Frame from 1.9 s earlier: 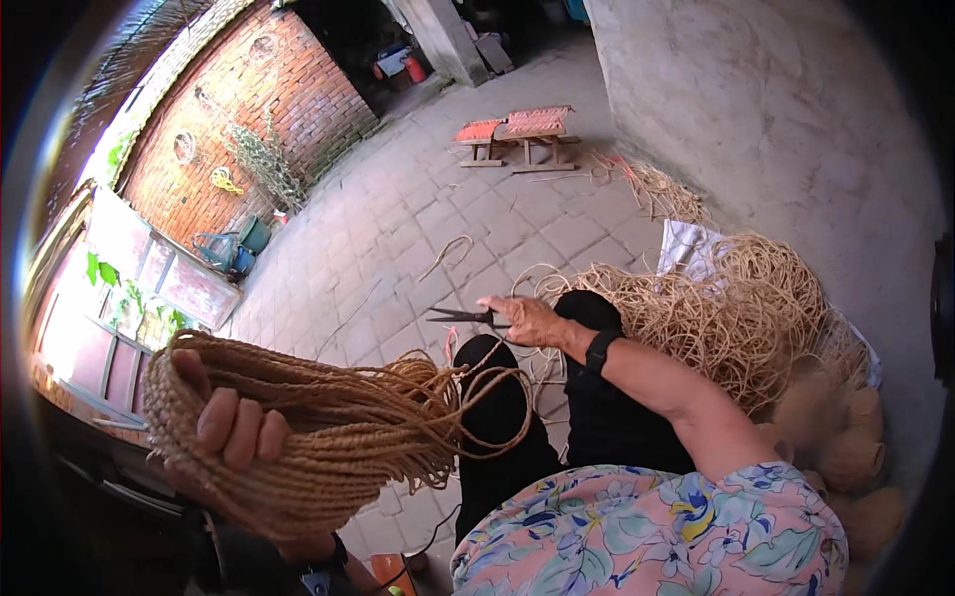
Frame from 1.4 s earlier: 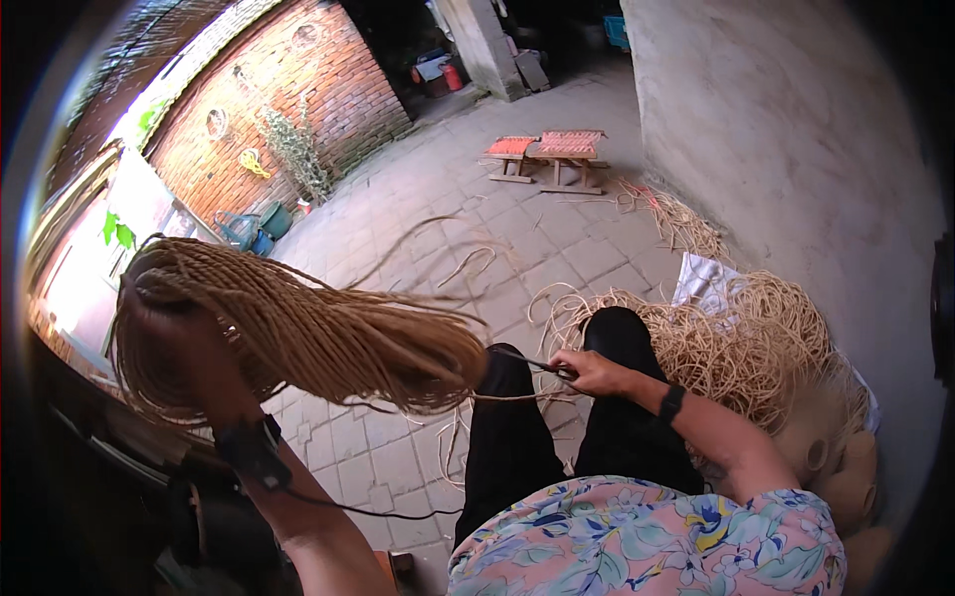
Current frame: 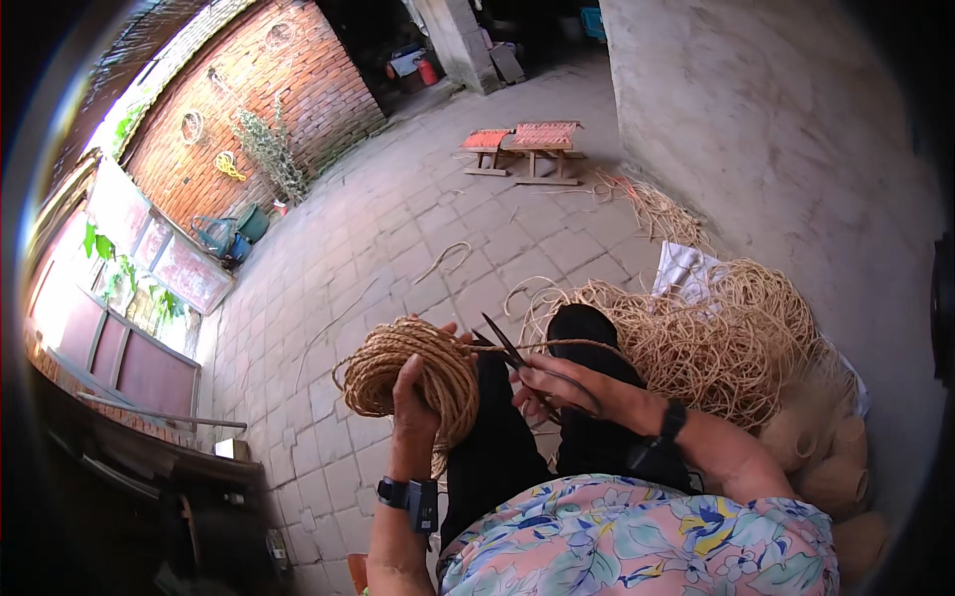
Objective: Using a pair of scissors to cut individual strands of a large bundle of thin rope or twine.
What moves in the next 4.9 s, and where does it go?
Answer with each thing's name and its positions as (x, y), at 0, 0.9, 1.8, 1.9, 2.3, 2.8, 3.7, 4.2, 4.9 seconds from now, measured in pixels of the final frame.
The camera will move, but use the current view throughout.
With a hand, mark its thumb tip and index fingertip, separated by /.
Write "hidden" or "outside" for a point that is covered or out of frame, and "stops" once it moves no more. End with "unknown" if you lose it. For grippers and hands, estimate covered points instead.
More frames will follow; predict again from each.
coiled bundle of tan twine: (415, 380) (346, 429) (347, 427) (339, 426) (276, 373) (305, 420) (398, 411) (290, 422) (299, 436)
dark metal scissors: (516, 359) (752, 296) (514, 350) (534, 327) (627, 280) (794, 249) (575, 280) (767, 280) (667, 343)
left hand: (417, 352)/(431, 317) (235, 419)/(257, 368) (274, 471)/(309, 388) (245, 445)/(283, 369) (137, 362)/(134, 340) (266, 377)/(273, 353) (387, 418)/(425, 375) (185, 397)/(197, 366) (207, 398)/(216, 380)
right hand: (528, 376)/(521, 389) (758, 294)/(746, 307) (529, 363)/(517, 347) (549, 360)/(537, 340) (619, 298)/(621, 281) (788, 262)/(794, 248) (561, 305)/(563, 285) (758, 290)/(767, 273) (655, 362)/(653, 334)

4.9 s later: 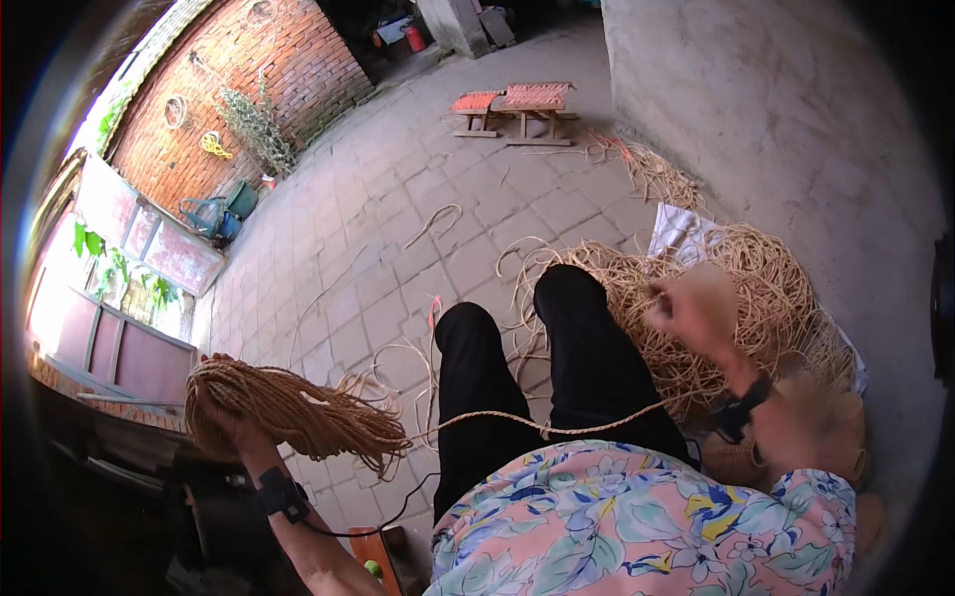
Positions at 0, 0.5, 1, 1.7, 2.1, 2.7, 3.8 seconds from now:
coiled bundle of tan twine: (291, 408) (292, 407) (300, 401) (393, 345) (415, 352) (419, 367) (272, 398)
dark metal scissors: (662, 302) (546, 362) (523, 409) (650, 320) (546, 306) (540, 298) (800, 264)
left hand: (198, 378)/(206, 358) (205, 379)/(214, 352) (211, 377)/(220, 346) (422, 316)/(421, 286) (453, 348)/(452, 305) (461, 384)/(466, 331) (156, 394)/(167, 366)
right hand: (651, 321)/(648, 293) (562, 401)/(547, 381) (543, 429)/(521, 404) (661, 340)/(639, 333) (562, 314)/(541, 340) (537, 336)/(529, 313) (801, 287)/(810, 264)

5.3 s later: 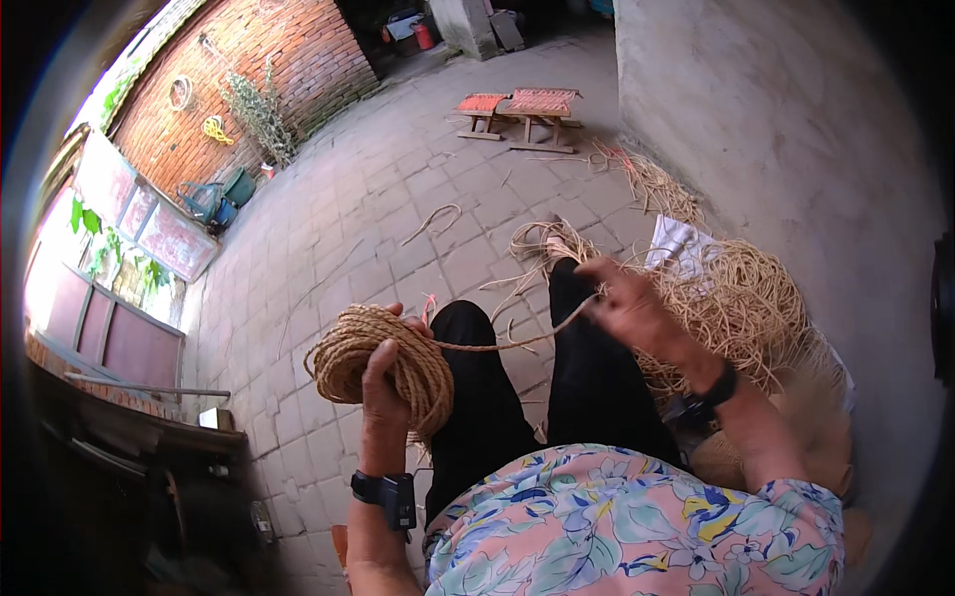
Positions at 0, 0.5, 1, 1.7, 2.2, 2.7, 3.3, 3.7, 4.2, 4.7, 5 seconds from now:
coiled bundle of tan twine: (384, 365) (403, 369) (375, 388) (278, 399) (261, 395) (257, 338) (370, 368) (379, 365) (394, 364) (304, 380) (290, 386)
dark metal scissors: (600, 289) (555, 251) (589, 247) (825, 264) (709, 281) (475, 394) (693, 274) (680, 270) (522, 296) (713, 261) (810, 282)
left hand: (389, 346)/(399, 310) (407, 382)/(443, 343) (365, 423)/(403, 357) (159, 378)/(177, 360) (178, 357)/(180, 341) (137, 289)/(156, 262) (359, 339)/(372, 308) (386, 340)/(396, 306) (408, 356)/(427, 319) (204, 347)/(219, 316) (160, 354)/(177, 337)
right hand: (598, 307)/(585, 279) (546, 294)/(542, 270) (575, 271)/(581, 252) (830, 287)/(837, 264) (703, 302)/(708, 281) (503, 404)/(497, 385) (694, 287)/(702, 280) (667, 289)/(676, 276) (520, 330)/(512, 308) (711, 279)/(714, 262) (811, 299)/(820, 277)

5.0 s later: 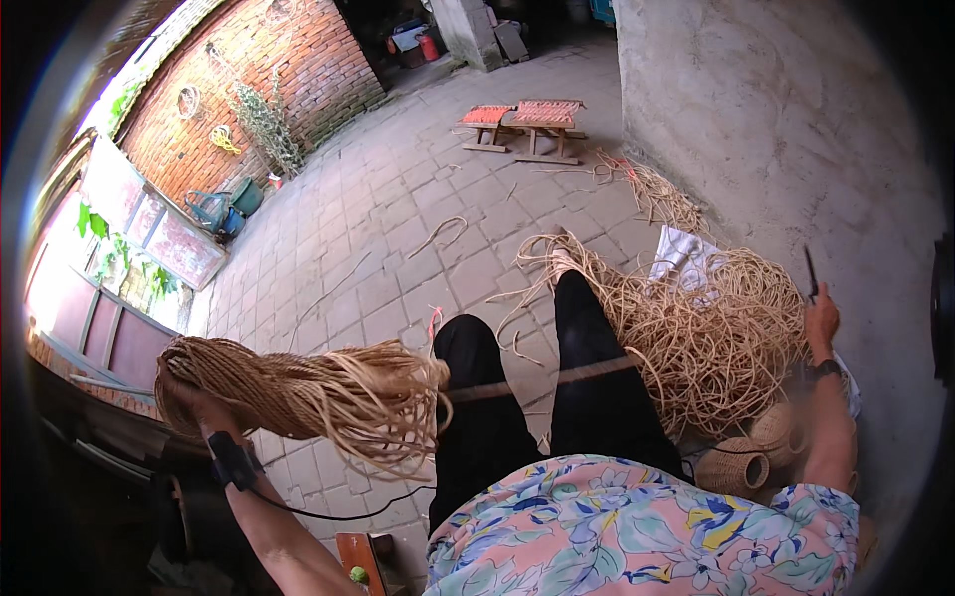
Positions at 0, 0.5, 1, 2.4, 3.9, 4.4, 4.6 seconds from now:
coiled bundle of tan twine: (295, 395) (281, 394) (332, 374) (325, 378) (298, 386) (274, 391) (273, 386)
dark metal scissors: (815, 288) (764, 303) (437, 322) (640, 242) (507, 380) (669, 255) (745, 205)
left hand: (168, 360)/(185, 344) (216, 345)/(224, 329) (242, 330)/(262, 294) (221, 354)/(243, 290) (195, 323)/(207, 308) (172, 340)/(190, 322) (190, 331)/(199, 310)
right hand: (816, 305)/(824, 283) (765, 320)/(769, 303) (450, 358)/(441, 327) (644, 260)/(643, 239) (518, 401)/(499, 374) (661, 277)/(655, 255) (734, 221)/(735, 213)

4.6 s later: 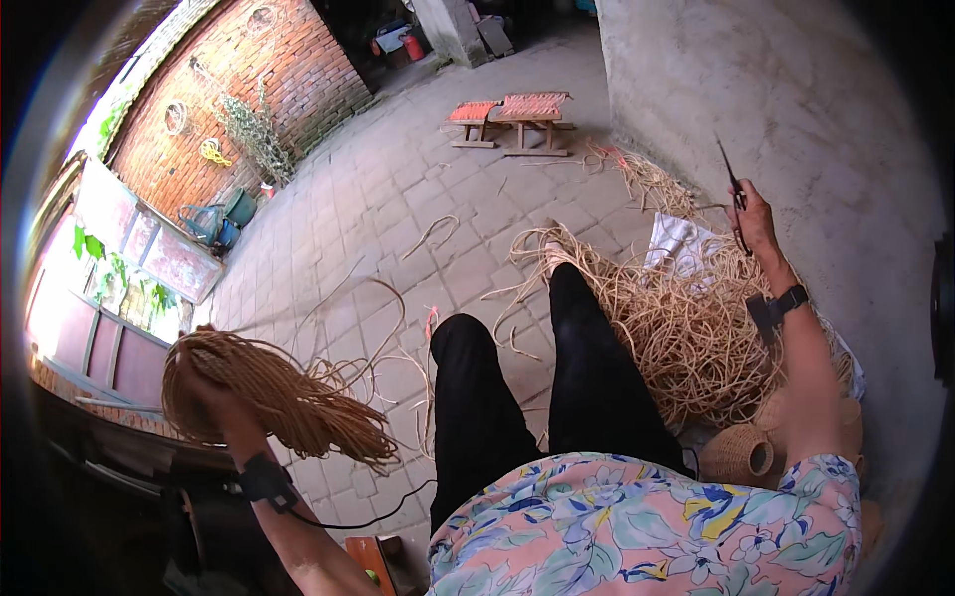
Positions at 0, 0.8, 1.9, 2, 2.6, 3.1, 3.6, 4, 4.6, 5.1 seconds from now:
coiled bundle of tan twine: (273, 395) (327, 365) (384, 380) (377, 387) (404, 378) (341, 392) (300, 393) (259, 398) (310, 388) (306, 392)
dark metal scissors: (736, 188) (560, 370) (618, 252) (624, 256) (502, 335) (642, 243) (813, 244) (818, 268) (444, 317) (364, 360)
left hand: (189, 347)/(196, 325) (244, 307)/(250, 287) (389, 367)/(401, 334) (373, 363)/(386, 336) (433, 364)/(442, 332) (300, 385)/(319, 344) (159, 363)/(178, 347) (221, 351)/(195, 343) (205, 348)/(223, 315) (211, 358)/(231, 312)
right hand: (724, 204)/(725, 197) (580, 360)/(555, 395) (627, 269)/(601, 274) (632, 271)/(606, 275) (519, 359)/(502, 325) (624, 260)/(627, 242) (813, 261)/(821, 241) (821, 283)/(827, 263) (461, 353)/(446, 327) (368, 399)/(352, 363)

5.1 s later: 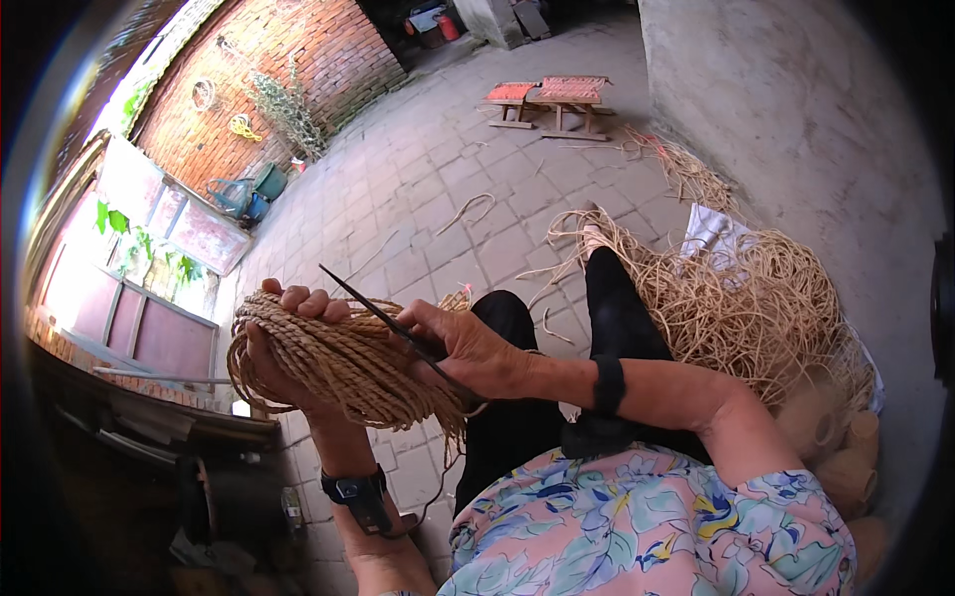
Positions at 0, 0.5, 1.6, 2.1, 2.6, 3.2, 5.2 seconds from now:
coiled bundle of tan twine: (343, 365) (401, 337) (464, 345) (407, 367) (385, 370) (406, 356) (296, 326)
dark metal scissors: (406, 334) (666, 146) (559, 296) (644, 252) (789, 217) (733, 253) (761, 243)
left hand: (243, 327)/(268, 280) (372, 312)/(393, 284) (479, 332)/(485, 304) (364, 375)/(397, 335) (391, 364)/(400, 345) (436, 358)/(436, 325) (181, 352)/(188, 320)
right hand: (408, 374)/(393, 337) (670, 174)/(669, 142) (570, 326)/(563, 290) (632, 271)/(628, 252) (772, 236)/(776, 218) (723, 271)/(720, 252) (756, 260)/(762, 243)

